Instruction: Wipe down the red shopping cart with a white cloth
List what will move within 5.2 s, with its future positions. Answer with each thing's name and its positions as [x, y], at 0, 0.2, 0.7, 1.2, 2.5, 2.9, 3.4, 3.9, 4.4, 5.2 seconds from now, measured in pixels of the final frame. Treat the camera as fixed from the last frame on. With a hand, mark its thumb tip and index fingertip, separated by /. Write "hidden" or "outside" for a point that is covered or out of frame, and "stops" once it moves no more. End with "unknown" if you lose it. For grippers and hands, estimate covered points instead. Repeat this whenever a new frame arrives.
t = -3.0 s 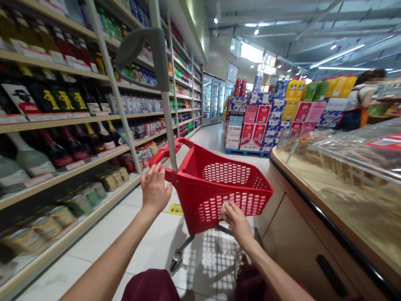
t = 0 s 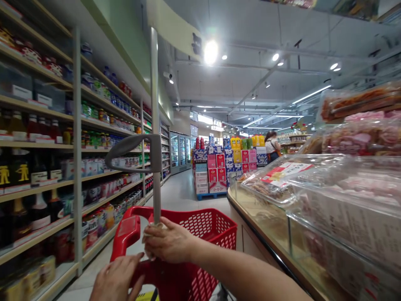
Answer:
red shopping cart: [186, 249] [185, 248] [192, 244] [188, 247] [177, 259] [166, 268] [170, 267] [174, 266] [173, 266] [176, 266]
white cloth: [152, 237] [152, 246] [193, 241] [206, 231] [177, 233] [192, 233] [185, 232] [180, 233] [169, 237] [149, 239]
right hand: [152, 259]/[146, 253] [155, 263]/[147, 252] [196, 257]/[184, 247] [213, 238]/[201, 227] [203, 221]/[205, 207] [199, 229]/[201, 212] [203, 232]/[204, 214] [199, 244]/[201, 222] [197, 249]/[194, 234] [208, 245]/[203, 240]

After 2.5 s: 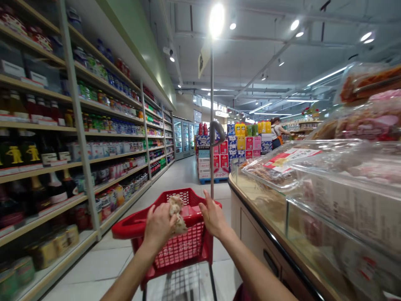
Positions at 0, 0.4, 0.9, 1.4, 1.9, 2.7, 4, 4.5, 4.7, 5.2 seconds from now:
red shopping cart: [177, 234] [166, 241] [170, 241] [174, 240] [172, 240] [176, 240] stops
white cloth: [177, 212] [192, 213] [184, 211] [180, 213] [169, 215] [150, 216] [164, 212] [177, 211] [160, 210] [182, 210]
left hand: [176, 214]/[177, 210] [191, 219]/[195, 210] [185, 221]/[188, 213] [179, 222]/[183, 214] [168, 229]/[173, 219] [148, 221]/[153, 217] [168, 220]/[171, 213] [180, 223]/[181, 211] [168, 219]/[169, 210] [184, 220]/[187, 208]
right hand: [202, 203]/[205, 190] [198, 209]/[200, 194] [201, 212]/[203, 196] [197, 223]/[200, 204] [196, 227]/[193, 213] [206, 224]/[201, 219] stops

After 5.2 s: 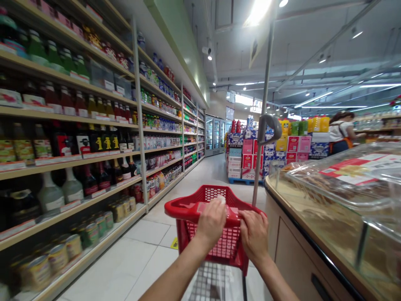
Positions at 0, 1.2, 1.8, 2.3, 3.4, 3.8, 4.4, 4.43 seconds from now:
white cloth: [220, 201] [223, 203] [213, 198] [218, 198] [215, 201] [195, 200] [198, 195] [202, 195]
left hand: [222, 211]/[224, 201] [224, 216]/[229, 206] [222, 207]/[223, 199] [223, 207]/[225, 198] [216, 213]/[221, 205] [193, 208]/[197, 202] [191, 196]/[195, 194] [196, 196]/[200, 193]
right hand: [244, 221]/[238, 213] [245, 224]/[243, 209] [252, 209]/[251, 194] [246, 205]/[246, 190] [240, 213]/[237, 200] [243, 212]/[240, 200] [245, 208]/[243, 198] [244, 207]/[243, 197]

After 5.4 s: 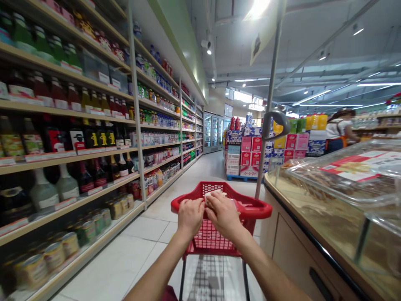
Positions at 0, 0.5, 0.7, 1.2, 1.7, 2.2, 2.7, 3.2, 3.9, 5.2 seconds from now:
white cloth: [210, 199] [225, 199] [236, 196] [257, 196] [259, 194] [250, 195] [244, 198] [221, 200] [241, 200] [243, 198]
left hand: [202, 202]/[204, 202] [204, 202]/[205, 199] [205, 203]/[205, 199] [209, 207]/[211, 199] [210, 208]/[211, 199] [211, 208]/[212, 199] [214, 207]/[214, 199] [215, 208]/[215, 199] [217, 209]/[216, 199] [212, 213]/[208, 207]
right hand: [209, 209]/[204, 199] [231, 209]/[225, 201] [242, 207]/[234, 200] [256, 202]/[249, 198] [257, 203]/[251, 196] [250, 201]/[247, 195] [245, 206]/[241, 198] [231, 210]/[223, 199] [243, 210]/[237, 199] [249, 205]/[242, 195]

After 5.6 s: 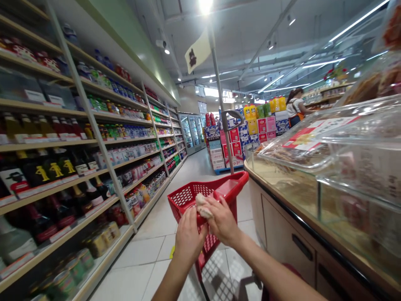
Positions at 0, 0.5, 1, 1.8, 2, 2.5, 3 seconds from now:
red shopping cart: [204, 213] [201, 218] [196, 224] [193, 234] [190, 233] [191, 232] [194, 232]
white cloth: [203, 206] [220, 205] [239, 187] [225, 194] [238, 184] [241, 202] [243, 222]
left hand: [203, 224]/[198, 209] [210, 222]/[204, 211] [202, 224]/[195, 214] [199, 243]/[193, 225] [199, 246]/[193, 226] [198, 250]/[195, 225] [200, 252]/[197, 226]
right hand: [213, 214]/[204, 205] [225, 215]/[215, 205] [242, 196]/[235, 187] [231, 198]/[225, 193] [238, 192]/[234, 187] [244, 215]/[238, 203] [250, 229]/[240, 215]

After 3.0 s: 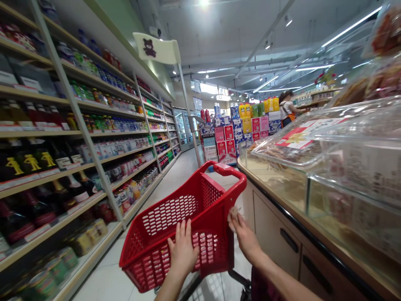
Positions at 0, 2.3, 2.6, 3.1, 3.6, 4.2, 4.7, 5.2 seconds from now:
red shopping cart: [185, 227] [190, 229] [190, 227] [188, 226] [188, 224] [190, 219] [194, 209] [192, 205]
white cloth: [234, 216] hidden hidden [229, 182] [226, 190] [218, 193] [218, 191] [209, 199]
left hand: [191, 247]/[188, 221] [193, 254]/[190, 224] [194, 253]/[190, 224] [193, 253]/[190, 225] [188, 251]/[186, 227] [191, 242]/[189, 221] [195, 231]/[194, 213] [210, 193]/[208, 188]

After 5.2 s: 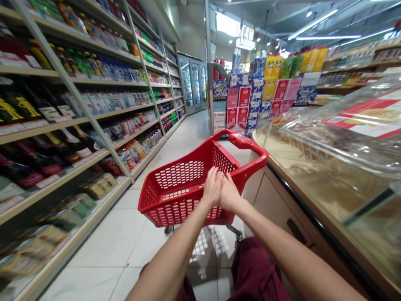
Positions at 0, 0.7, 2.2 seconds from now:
white cloth: [215, 181] [199, 190] [157, 198]
left hand: [218, 176]/[215, 169] [195, 193]/[199, 184] [155, 201]/[158, 192]
right hand: [218, 189]/[214, 174] [216, 182]/[215, 179] [220, 181]/[217, 179]

